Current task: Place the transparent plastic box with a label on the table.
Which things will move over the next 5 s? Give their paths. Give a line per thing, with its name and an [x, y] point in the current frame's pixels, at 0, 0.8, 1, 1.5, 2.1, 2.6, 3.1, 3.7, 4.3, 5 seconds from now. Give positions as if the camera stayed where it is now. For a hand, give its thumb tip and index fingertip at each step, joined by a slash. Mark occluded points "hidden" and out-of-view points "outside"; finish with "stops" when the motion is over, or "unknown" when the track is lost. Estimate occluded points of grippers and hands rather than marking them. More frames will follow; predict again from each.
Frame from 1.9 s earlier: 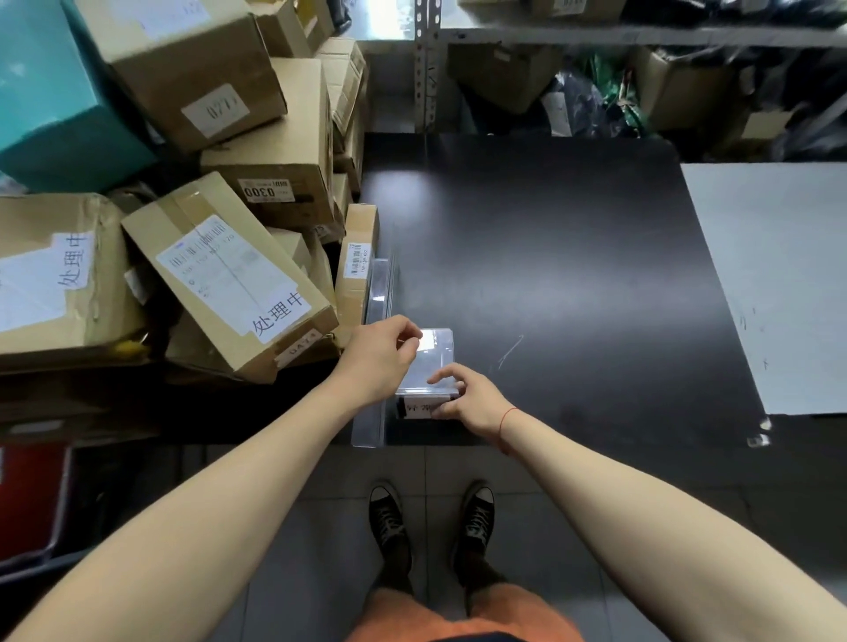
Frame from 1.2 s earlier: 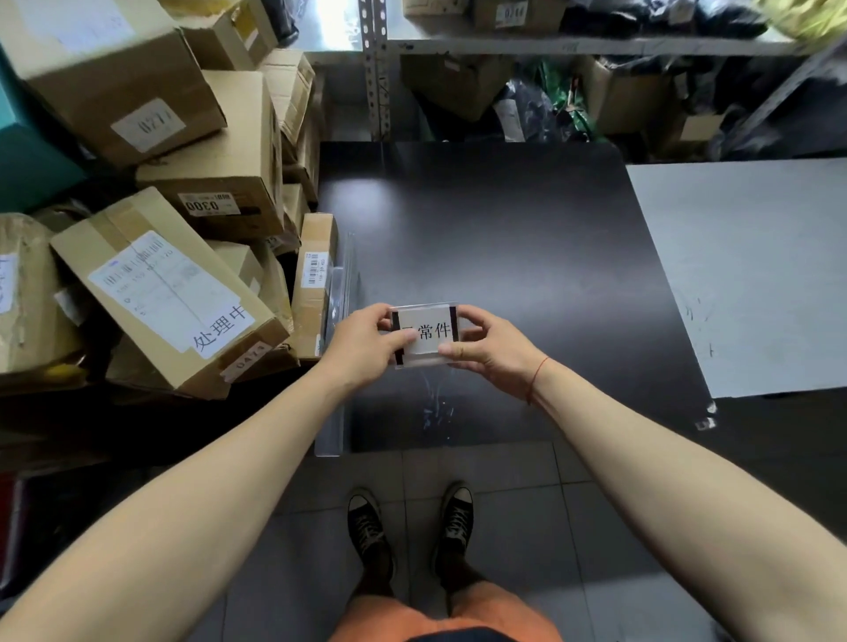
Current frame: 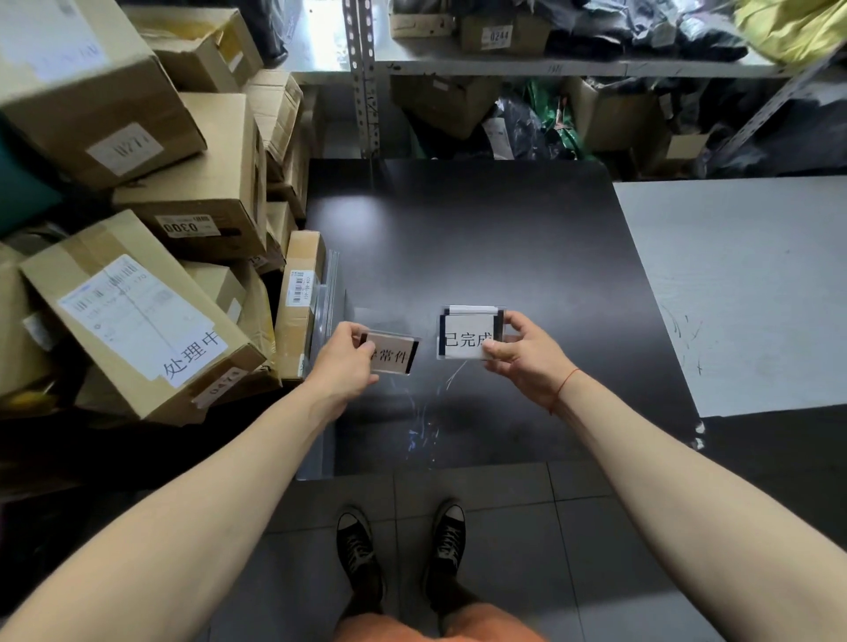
clear plastic label box marked 已完成: [470, 334] [446, 351] [437, 353] [444, 358] [428, 364] [380, 393] [402, 386] [412, 382] stops
clear plastic label box marked 待处理: hidden hidden hidden [406, 329] [387, 314] [380, 314] [388, 332] [409, 311] [392, 253] [385, 212]
left hand: [368, 343]/[368, 333] [419, 327]/[413, 306] [419, 331]/[422, 327] [384, 319]/[389, 316] [362, 304]/[362, 307] [351, 303]/[352, 303] [364, 319]/[364, 318] [390, 293]/[393, 296] [378, 261]/[368, 246] [375, 247]/[363, 217]
right hand: [481, 347]/[482, 323] [465, 360]/[459, 334] [458, 359]/[448, 322] [469, 364]/[456, 353] [454, 368]/[450, 360] [401, 400]/[398, 394] [417, 398]/[430, 394] [440, 320]/[447, 298] [420, 259]/[411, 250] [410, 217]/[401, 210]

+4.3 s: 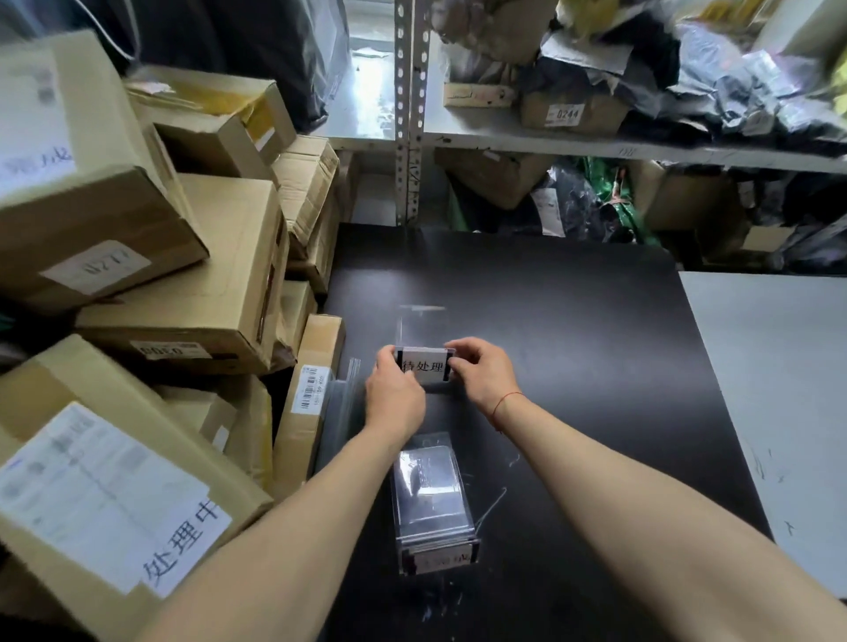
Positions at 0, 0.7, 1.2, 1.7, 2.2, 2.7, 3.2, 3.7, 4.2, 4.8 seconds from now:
clear plastic label box marked 待处理: [423, 357] [418, 302] [415, 296] stops
clear plastic label box marked 处理中: hidden hidden hidden hidden hidden hidden [455, 508] [450, 495] [485, 423] [494, 339]
left hand: [406, 369]/[396, 346] [403, 343]/[393, 304] [397, 342]/[383, 309] [416, 366]/[426, 343] [414, 461]/[428, 448] [425, 537]/[434, 530] [426, 521]/[437, 515] [413, 495]/[429, 484] [449, 434]/[452, 407] [469, 380]/[477, 345]
right hand: [455, 364]/[446, 352] [447, 306]/[437, 298] [443, 305]/[437, 283] [469, 366]/[462, 353] [466, 593]/[450, 513] [475, 536]/[486, 532] [482, 539]/[483, 527] [487, 504]/[479, 507] [519, 438]/[518, 439] [523, 343]/[519, 347]

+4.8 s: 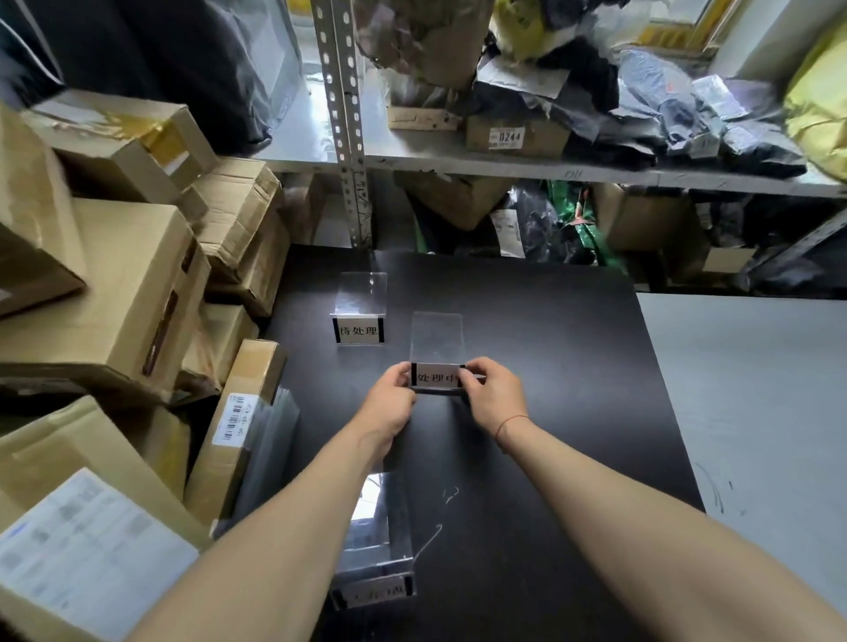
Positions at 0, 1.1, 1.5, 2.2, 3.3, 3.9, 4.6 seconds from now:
clear plastic label box marked 已完成: [373, 556] [373, 556] [373, 556] [376, 549] [517, 453] [506, 344] [507, 332]
clear plastic label box marked 处理中: [437, 365] [429, 322] stops
left hand: [404, 409]/[416, 372] [397, 366]/[393, 322] [367, 422]/[385, 405] [311, 615]/[333, 556] [507, 518]/[503, 470] [496, 391]/[492, 351] [490, 380]/[479, 337]
right hand: [464, 370]/[460, 373] [451, 334]/[454, 328] [427, 441]/[429, 446] [400, 589]/[398, 593] [562, 478]/[557, 473] [538, 353]/[538, 350] [540, 350]/[545, 333]

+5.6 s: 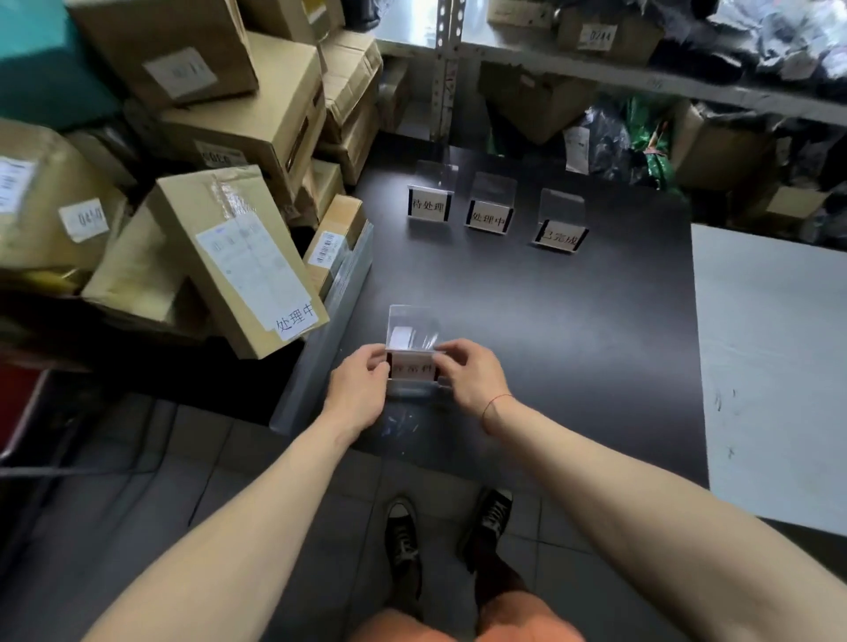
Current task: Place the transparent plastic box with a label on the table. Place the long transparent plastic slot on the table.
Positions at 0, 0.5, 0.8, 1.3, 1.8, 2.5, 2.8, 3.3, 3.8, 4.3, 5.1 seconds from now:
clear plastic label box marked 异常件: [413, 355] [508, 340] [592, 341] [629, 269] [636, 253] stops
cardboard parcel labeled 处理中: [241, 262] [241, 262] [241, 262] [241, 262] [241, 262] [241, 262] [241, 262] [241, 262] [239, 242] [238, 250] [130, 216]
left hand: [381, 363]/[385, 349] [478, 338]/[486, 328] [576, 341]/[579, 319] [617, 292]/[617, 258] [620, 275]/[620, 243] [607, 268]/[622, 257] [530, 254]/[545, 251] [375, 290]/[382, 278] [281, 285]/[231, 246] [195, 274]/[140, 260] [168, 296]/[164, 246]
right hand: [431, 357]/[432, 353] [545, 329]/[531, 325] [639, 342]/[632, 336] [672, 271]/[662, 269] [685, 247]/[674, 245] [673, 243]/[668, 241] [588, 253]/[581, 250] [406, 295]/[398, 297] [320, 282]/[350, 286] [303, 290]/[339, 280] [308, 318]/[329, 279]

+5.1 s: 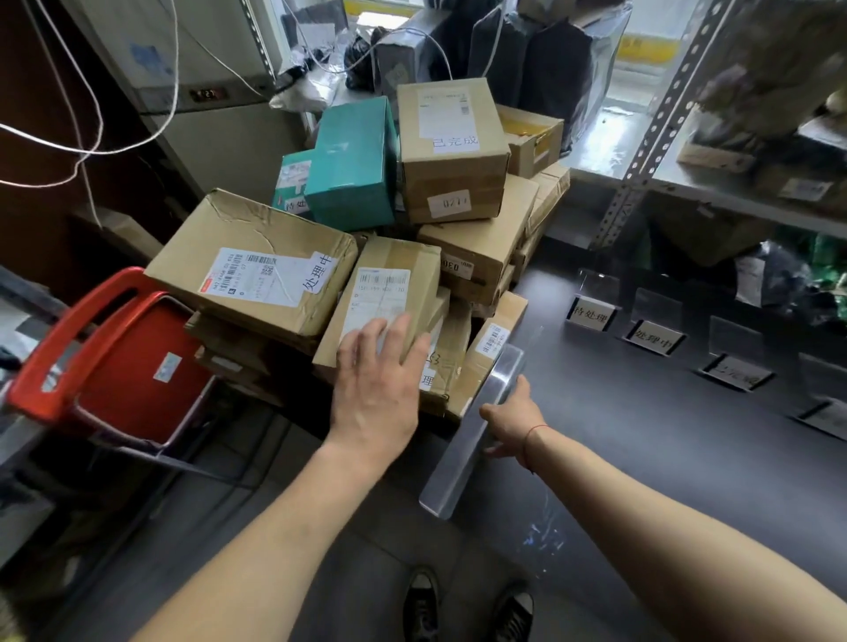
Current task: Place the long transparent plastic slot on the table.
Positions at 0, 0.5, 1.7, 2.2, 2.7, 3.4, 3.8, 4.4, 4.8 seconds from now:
long transparent plastic slot: [472, 432] [488, 414] [481, 421] [543, 458] [531, 481] [548, 479] [597, 427] [600, 407] [595, 423]
left hand: [405, 380]/[414, 339] [498, 442]/[484, 433] [465, 423]/[455, 442] [466, 445]/[462, 443] [483, 444]/[469, 423] [575, 483]/[582, 444] [619, 424]/[624, 394] [625, 398]/[628, 370] [619, 431]/[621, 398]
right hand: [483, 410]/[504, 376] [490, 410]/[512, 390] [491, 416]/[501, 414] [556, 467]/[561, 474] [548, 478]/[547, 496] [567, 475]/[574, 448] [618, 417]/[622, 397] [623, 395]/[621, 377] [626, 397]/[628, 378]

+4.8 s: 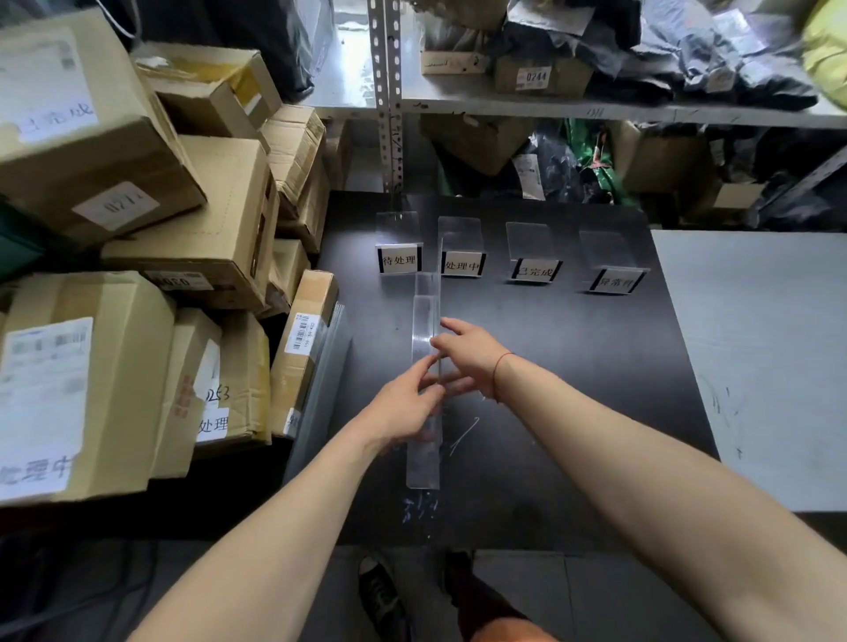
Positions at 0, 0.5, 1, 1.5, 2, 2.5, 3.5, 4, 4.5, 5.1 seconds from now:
long transparent plastic slot: [425, 379] [427, 421] [432, 416] [420, 424] stops
long transparent plastic slot: [318, 394] [318, 394] [318, 394] [318, 394] [324, 427] [342, 430] [419, 409] [519, 361] [500, 390] [497, 360]
left hand: [439, 383]/[435, 346] [442, 462]/[436, 414] [401, 428]/[403, 400] [291, 464]/[293, 447] [293, 469]/[306, 460] [289, 470]/[282, 475] [376, 420]/[398, 385] [578, 368]/[578, 334] [537, 366]/[535, 343] [531, 317]/[529, 306]
right hand: [439, 344]/[440, 321] [433, 362]/[439, 332] [443, 360]/[453, 334] [307, 447]/[333, 433] [304, 458]/[328, 427] [332, 450]/[340, 469] [394, 416]/[408, 447] [592, 378]/[567, 379] [548, 385]/[526, 386] [535, 339]/[521, 347]

